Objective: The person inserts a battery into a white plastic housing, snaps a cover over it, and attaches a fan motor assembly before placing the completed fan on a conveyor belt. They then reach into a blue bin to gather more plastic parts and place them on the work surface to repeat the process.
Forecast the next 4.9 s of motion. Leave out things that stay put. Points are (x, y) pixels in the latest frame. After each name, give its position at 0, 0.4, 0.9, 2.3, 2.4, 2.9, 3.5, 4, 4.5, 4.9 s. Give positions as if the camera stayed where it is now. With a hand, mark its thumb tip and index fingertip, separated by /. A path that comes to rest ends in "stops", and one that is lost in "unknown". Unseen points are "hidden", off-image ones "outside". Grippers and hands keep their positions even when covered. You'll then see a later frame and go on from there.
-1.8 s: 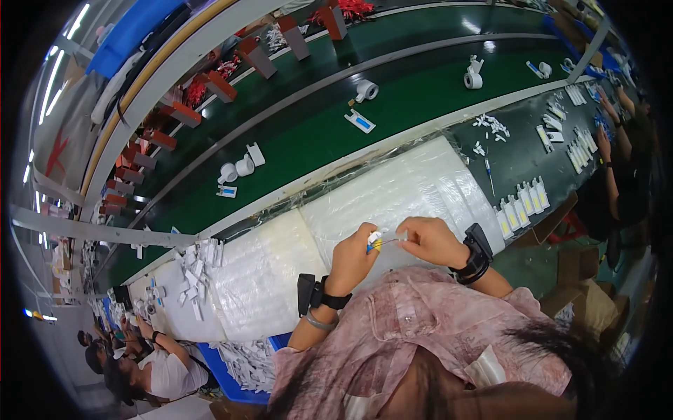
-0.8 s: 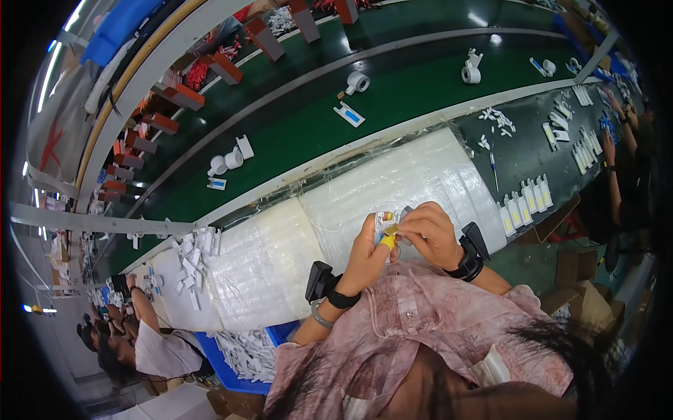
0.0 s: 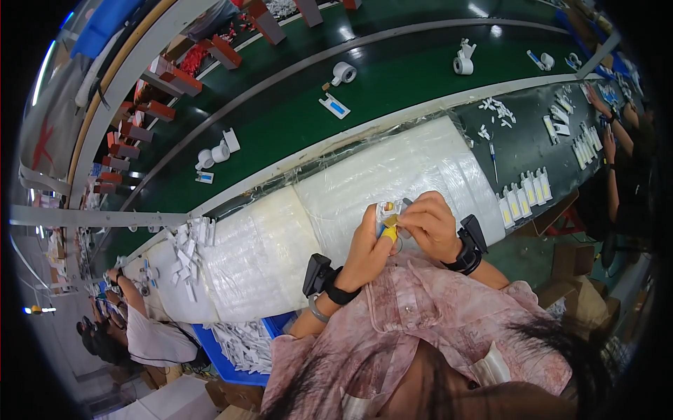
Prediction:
white handheld fan assembly with blue battery: (386, 218) (388, 219) (389, 220) (304, 158) (281, 151) (233, 164) stops
white handheld fan assembly with blue battery: (334, 105) (334, 105) (334, 105) (334, 105) (334, 105) (279, 106) (328, 131) (374, 187) (388, 210) (397, 220)
left hand: (388, 233)/(391, 212) (388, 235)/(393, 213) (389, 234)/(393, 214) (292, 153)/(301, 151) (268, 149)/(272, 148) (308, 122)/(290, 126) (343, 155)/(347, 149) (374, 205)/(379, 199) (384, 215)/(387, 198) (387, 230)/(391, 206)
right hand: (403, 226)/(403, 219) (404, 225)/(403, 220) (404, 225)/(404, 220) (387, 209)/(384, 197) (385, 210)/(382, 199) (380, 212)/(375, 204) (383, 185)/(382, 164) (407, 216)/(405, 229) (410, 211)/(415, 204) (408, 223)/(409, 218)

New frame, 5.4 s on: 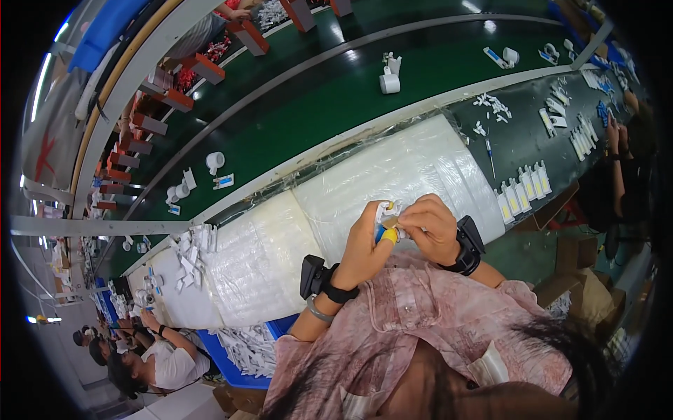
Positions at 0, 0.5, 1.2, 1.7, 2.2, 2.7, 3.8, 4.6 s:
white handheld fan assembly with blue battery: (387, 217) (388, 218) (387, 219) (328, 177) (265, 172) stops
white handheld fan assembly with blue battery: (391, 72) (391, 72) (391, 72) (391, 72) (391, 72) (349, 93) (379, 213) (372, 252)
left hand: (385, 233)/(388, 206) (385, 233)/(389, 207) (386, 223)/(389, 207) (317, 166)/(326, 167) (341, 119)/(324, 101) (374, 138)/(355, 118) (380, 227)/(381, 193) (381, 258)/(387, 249)
right hand: (402, 225)/(403, 221) (401, 224)/(402, 220) (399, 225)/(401, 220) (392, 211)/(390, 202) (389, 210)/(386, 203) (399, 167)/(395, 160) (397, 219)/(395, 225) (403, 238)/(403, 242)

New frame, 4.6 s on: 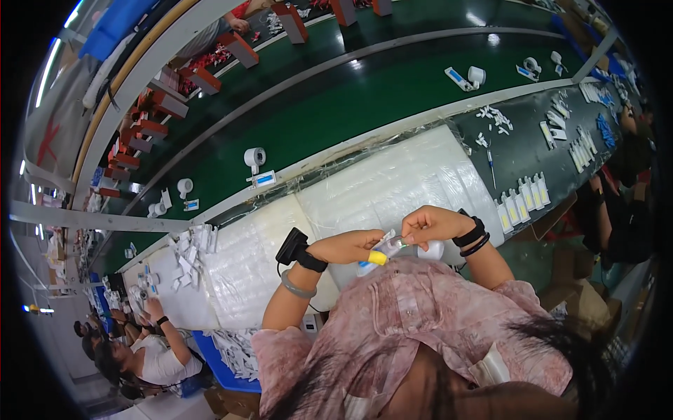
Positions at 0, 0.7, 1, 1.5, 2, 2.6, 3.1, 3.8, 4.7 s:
white handheld fan assembly with blue battery: (381, 251) (376, 224) (384, 222) (388, 224) (388, 224) (389, 224) (376, 222) (277, 140) (277, 140)
left hand: (385, 260)/(391, 252) (378, 214)/(383, 213) (382, 226)/(388, 210) (389, 232)/(392, 218) (387, 232)/(388, 215) (391, 228)/(390, 215) (374, 210)/(382, 212) (313, 192)/(313, 186) (275, 373)/(281, 375)
right hand: (408, 241)/(408, 245) (409, 215)/(410, 210) (404, 224)/(404, 220) (403, 226)/(402, 221) (402, 226)/(402, 221) (401, 226)/(401, 219) (395, 219)/(393, 213) (395, 240)/(393, 236) (330, 313)/(321, 304)

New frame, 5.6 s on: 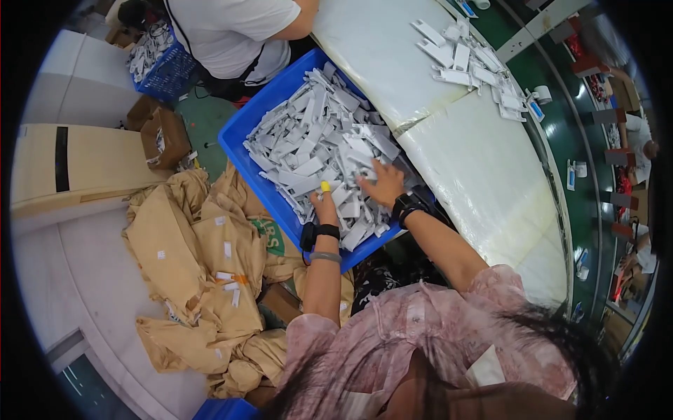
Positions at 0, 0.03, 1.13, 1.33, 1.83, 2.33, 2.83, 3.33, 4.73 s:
bunch of white plastic covers: (348, 189) (345, 190) (320, 195) (345, 153) (474, 130) (474, 142) stops
bunch of white plastic covers: hidden hidden hidden hidden hidden hidden (327, 177) (331, 166) (349, 108)
left hand: (322, 187)/(317, 191) (318, 188)/(312, 192) (294, 184)/(294, 178) (328, 153)/(326, 144) (463, 97)/(445, 85) (298, 188)/(288, 194) (288, 176)/(289, 184) (304, 170)/(303, 176) (332, 108)/(331, 105)
right hand: (359, 181)/(378, 157) (355, 181)/(373, 157) (319, 171)/(316, 170) (366, 148)/(359, 135) (505, 112)/(494, 104) (391, 176)/(397, 161) (358, 150)/(372, 141) (334, 173)/(356, 153) (390, 122)/(392, 88)

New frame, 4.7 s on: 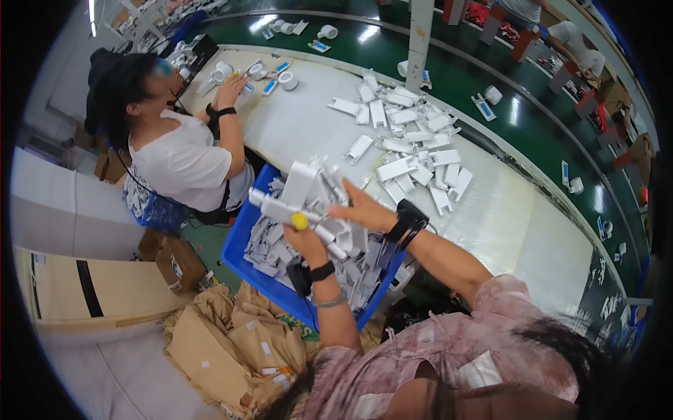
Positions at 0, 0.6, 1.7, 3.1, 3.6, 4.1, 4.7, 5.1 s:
bunch of white plastic covers: (310, 205) (377, 125) (370, 131) stops
bunch of white plastic covers: hidden hidden (341, 272) (326, 276) (352, 200) (458, 181) (473, 176) (494, 196)
left hand: (296, 211)/(297, 207) (359, 130)/(335, 128) (319, 284)/(324, 294) (314, 269)/(312, 264) (335, 183)/(332, 177) (440, 159)/(434, 161) (450, 163)/(432, 148) (481, 220)/(480, 197)
right hand: (330, 210)/(331, 178) (393, 125)/(397, 114) (348, 265)/(367, 248) (310, 259)/(318, 246) (346, 172)/(353, 152) (476, 153)/(465, 148) (491, 197)/(487, 184) (519, 239)/(524, 224)

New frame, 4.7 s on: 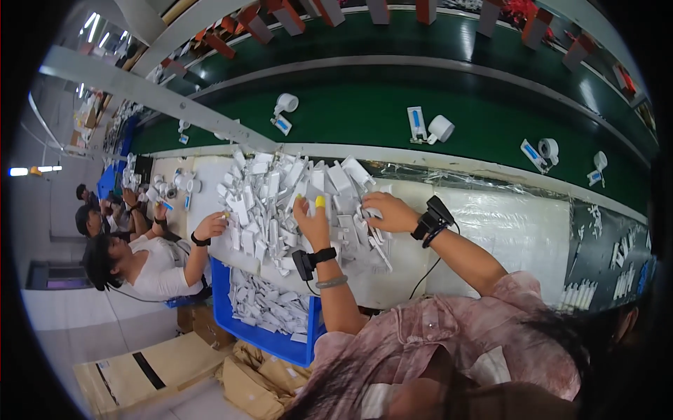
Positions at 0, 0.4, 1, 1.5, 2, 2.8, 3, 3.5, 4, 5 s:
white handheld fan assembly with blue battery: (419, 124) (419, 124) (419, 124) (397, 130) (481, 168) (544, 330) (537, 327) (535, 317) (553, 324) (554, 324)
bunch of white plastic covers: (345, 208) (363, 227) stops
left hand: (318, 205)/(299, 198) (358, 256)/(341, 239) (392, 160)/(391, 146) (389, 145)/(387, 137) (442, 154)/(442, 152) (517, 308)/(523, 275) (515, 307)/(516, 275) (509, 281)/(512, 273) (516, 298)/(523, 272) (520, 303)/(527, 282)
right hand: (367, 224)/(364, 208) (421, 253)/(420, 238) (464, 293)/(463, 287) (519, 283)/(516, 278) (524, 269)/(522, 258) (537, 294)/(525, 298) (532, 295)/(519, 301) (527, 287)/(531, 284) (530, 300)/(536, 299) (526, 300)/(532, 299)

